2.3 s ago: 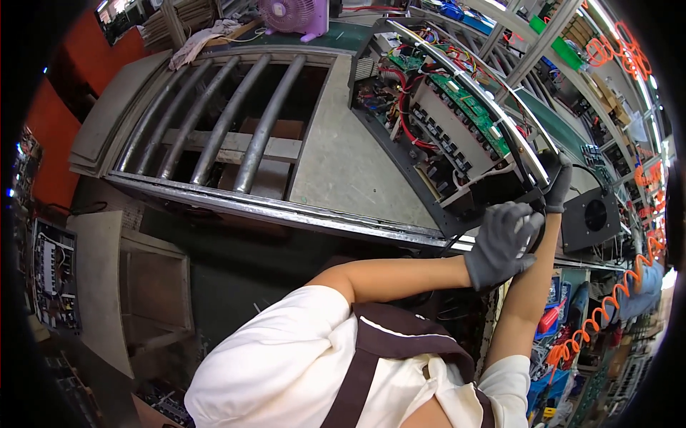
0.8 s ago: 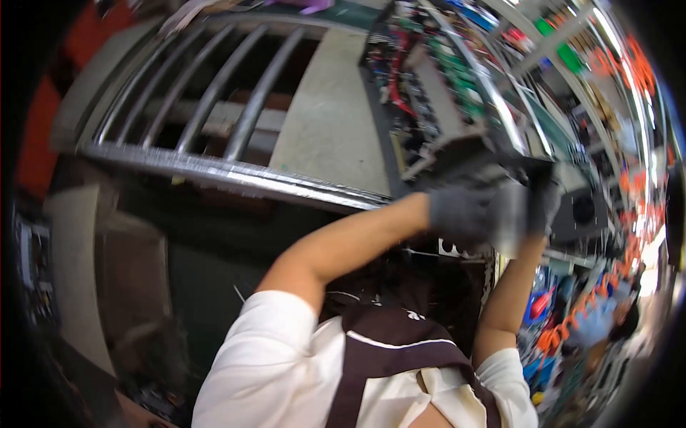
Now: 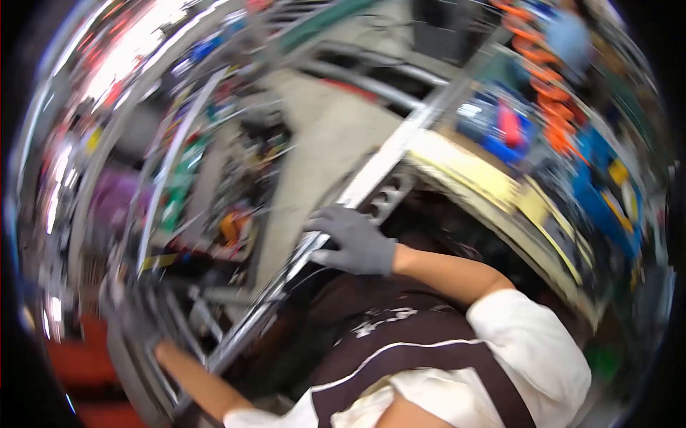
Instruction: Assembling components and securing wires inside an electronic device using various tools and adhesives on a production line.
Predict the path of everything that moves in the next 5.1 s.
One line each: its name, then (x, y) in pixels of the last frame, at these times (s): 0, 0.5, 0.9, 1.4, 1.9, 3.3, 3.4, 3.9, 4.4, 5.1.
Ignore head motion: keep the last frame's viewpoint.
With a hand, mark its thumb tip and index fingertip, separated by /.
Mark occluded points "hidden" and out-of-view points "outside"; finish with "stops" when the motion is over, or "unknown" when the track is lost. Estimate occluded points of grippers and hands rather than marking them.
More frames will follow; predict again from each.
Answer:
open electronic device chassis with circuit boards: (209, 182) (223, 182) (205, 198) (214, 199) (217, 198) (200, 197) stops
black-handled cutting pliers: hidden hidden hidden hidden hidden (590, 260) (591, 259) (507, 246) (329, 217) (238, 231)
black power cord: (322, 219) (322, 219) (322, 219) (322, 219) (322, 219) (302, 315) (299, 316) (291, 324) (226, 347) (226, 347)
left hand: (124, 283)/(116, 271) (150, 243)/(140, 233) (137, 242)/(134, 242) (128, 238)/(125, 238) (148, 238)/(137, 235) (296, 284)/(285, 281) (296, 282)/(286, 278) (328, 321)/(325, 312) (342, 256)/(343, 248) (228, 260)/(234, 255)
right hand: (315, 260)/(307, 232) (536, 218)/(541, 206) (570, 199)/(578, 192) (572, 195)/(582, 188) (573, 199)/(582, 189) (587, 265)/(602, 267) (586, 262)/(598, 263) (587, 232)/(598, 224) (333, 241)/(325, 227) (250, 226)/(226, 216)

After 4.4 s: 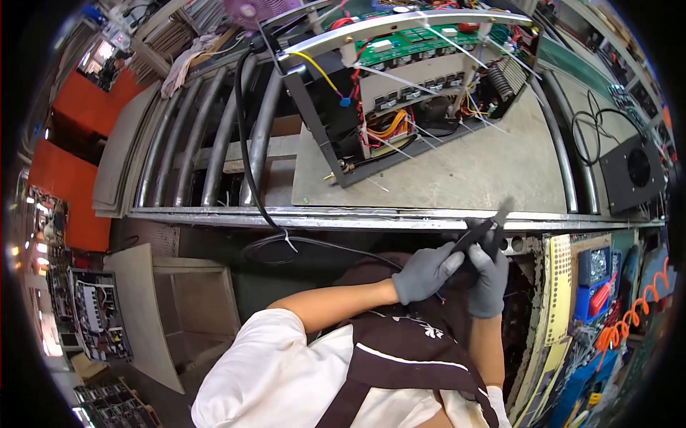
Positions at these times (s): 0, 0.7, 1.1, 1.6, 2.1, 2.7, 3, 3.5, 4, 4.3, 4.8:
black-handled cutting pliers: (491, 230) (401, 140) (393, 135) hidden hidden hidden (496, 93) (504, 105) (512, 117) (515, 124) (527, 106)
bunch of white zip tie offcuts: hidden hidden (387, 168) (406, 123) (409, 112) (446, 63) (473, 89) (499, 78) (486, 72) (467, 134) (509, 104)
left hand: (461, 263)/(460, 254) (369, 153)/(384, 157) (369, 154)/(385, 159) (371, 83)/(426, 74) (399, 85)/(424, 86) (451, 44)/(472, 58) (482, 63)/(504, 88) (493, 50)/(517, 56) (494, 57)/(506, 62) (482, 128)/(495, 143) (513, 84)/(528, 92)
right hand: (478, 252)/(474, 228) (415, 148)/(412, 118) (412, 138)/(407, 120) (410, 107)/(414, 89) (417, 104)/(424, 90) (449, 79)/(451, 75) (485, 107)/(500, 92) (473, 110)/(480, 84) (472, 97)/(479, 83) (512, 139)/(523, 126) (513, 123)/(531, 110)

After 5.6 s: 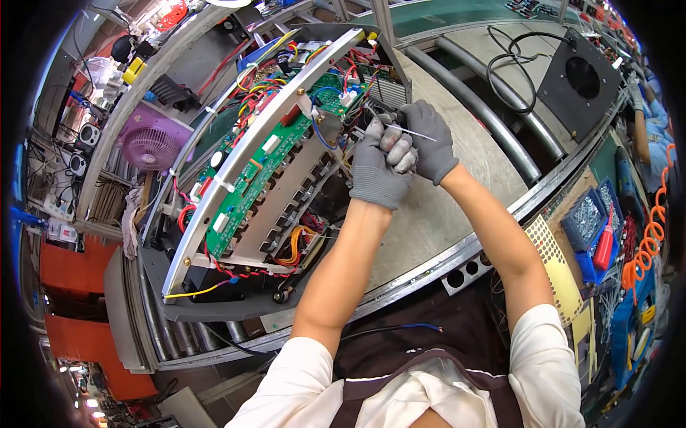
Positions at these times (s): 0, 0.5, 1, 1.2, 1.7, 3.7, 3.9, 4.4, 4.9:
black-handled cutting pliers: (392, 116) (389, 122) (425, 155) (415, 156) (404, 160) (375, 151) (383, 168) (352, 208) (335, 212)
bunch of white zip tie offcuts: (388, 133) (385, 138) (407, 213) (402, 191) (408, 196) (375, 191) (354, 187) (329, 243) (321, 244)
left hand: (374, 115)/(387, 116) (378, 121)/(387, 127) (387, 188)/(406, 186) (382, 171)/(397, 163) (389, 173)/(405, 172) (355, 165)/(373, 157) (369, 176)/(377, 175) (328, 230)/(343, 247) (325, 230)/(335, 235)
right hand: (401, 131)/(403, 111) (388, 146)/(391, 131) (439, 164)/(436, 142) (433, 168)/(426, 146) (419, 161)/(411, 148) (391, 169)/(382, 146) (393, 177)/(385, 157) (364, 206)/(351, 188) (346, 199)/(335, 189)

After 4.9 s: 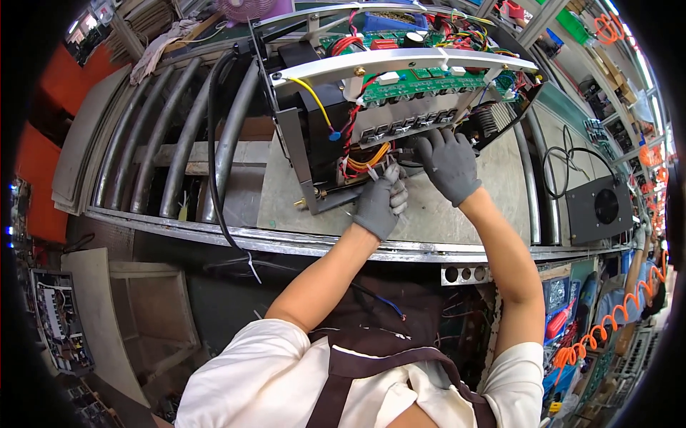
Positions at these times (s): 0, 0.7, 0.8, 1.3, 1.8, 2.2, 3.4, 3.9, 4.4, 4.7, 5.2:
open electronic device chassis with circuit boards: (391, 102) (391, 102) (391, 102) (391, 102) (391, 102) (391, 102) (391, 102) (391, 102) (386, 103) (389, 108) (378, 114)
black-handled cutting pliers: (409, 156) (424, 163) (419, 162) (418, 163) (409, 161) (482, 218) outside hidden hidden hidden hidden
red glue squeeze bottle: (558, 322) (558, 322) (558, 322) (558, 322) (558, 322) (558, 322) (558, 322) (558, 322) (560, 318) (562, 326) (500, 251)
bunch of white zip tie offcuts: (381, 173) (395, 184) (396, 179) (392, 184) (389, 184) (258, 228) hidden hidden hidden hidden hidden
left hand: (394, 164)/(400, 173) (402, 185)/(410, 189) (404, 180)/(412, 183) (400, 180)/(406, 184) (397, 179)/(401, 183) (277, 214)/(282, 211) (177, 84)/(177, 76) (166, 70)/(178, 51) (291, 57)/(294, 40) (323, 57)/(308, 46) (311, 54)/(306, 44)
right hand: (428, 153)/(425, 140) (443, 164)/(440, 155) (439, 164)/(436, 155) (437, 164)/(435, 155) (428, 162)/(427, 157) (481, 227)/(482, 215) outside (533, 366)/(543, 364) (555, 316)/(568, 317) (558, 327)/(566, 326) (523, 257)/(511, 237)

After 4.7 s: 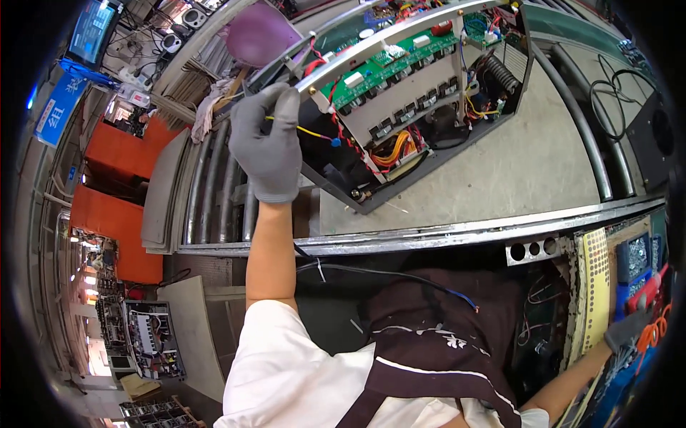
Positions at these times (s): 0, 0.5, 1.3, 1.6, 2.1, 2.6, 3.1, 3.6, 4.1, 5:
open electronic device chassis with circuit boards: (402, 102) (395, 111) (370, 128) (369, 128) (372, 129) (368, 129) (367, 126) (370, 126) (385, 113) (401, 98)
red glue squeeze bottle: (645, 294) (554, 214) (440, 195) (438, 199) (436, 201) (434, 203) (445, 193) (459, 185) (482, 162) (474, 139)
left hand: (289, 93)/(278, 90) (280, 96)/(274, 90) (262, 101)/(257, 91) (261, 102)/(255, 92) (261, 101)/(257, 93) (257, 100)/(253, 94) (258, 98)/(254, 91) (251, 100)/(248, 93) (234, 115)/(230, 101) (223, 125)/(225, 110)
right hand: (642, 296)/(651, 294) (580, 216)/(567, 195) (429, 205)/(452, 182) (430, 210)/(448, 186) (426, 211)/(447, 190) (427, 212)/(446, 191) (437, 201)/(457, 181) (448, 191)/(469, 175) (479, 160)/(493, 162) (479, 132)/(480, 132)

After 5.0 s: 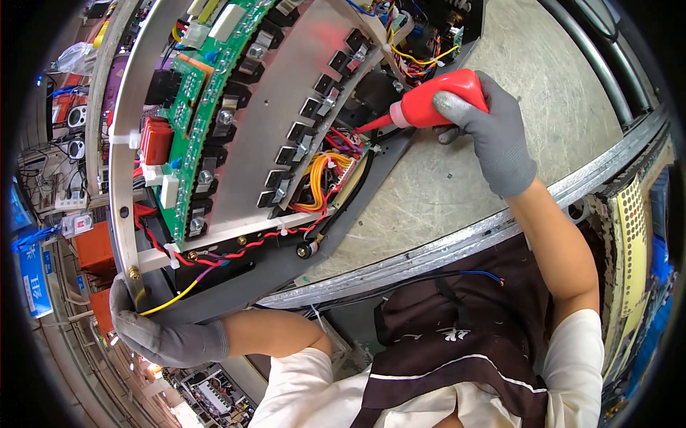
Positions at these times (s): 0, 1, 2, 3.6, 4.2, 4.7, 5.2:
open electronic device chassis with circuit boards: (273, 123) (273, 118) (261, 108) (621, 131) stops
red glue squeeze bottle: (437, 101) (529, 111) outside hidden hidden hidden hidden
left hand: (118, 321)/(112, 283) (124, 315)/(117, 284) (132, 326)/(122, 288) unknown
right hand: (441, 94)/(444, 86) (542, 104)/(534, 98) outside unknown

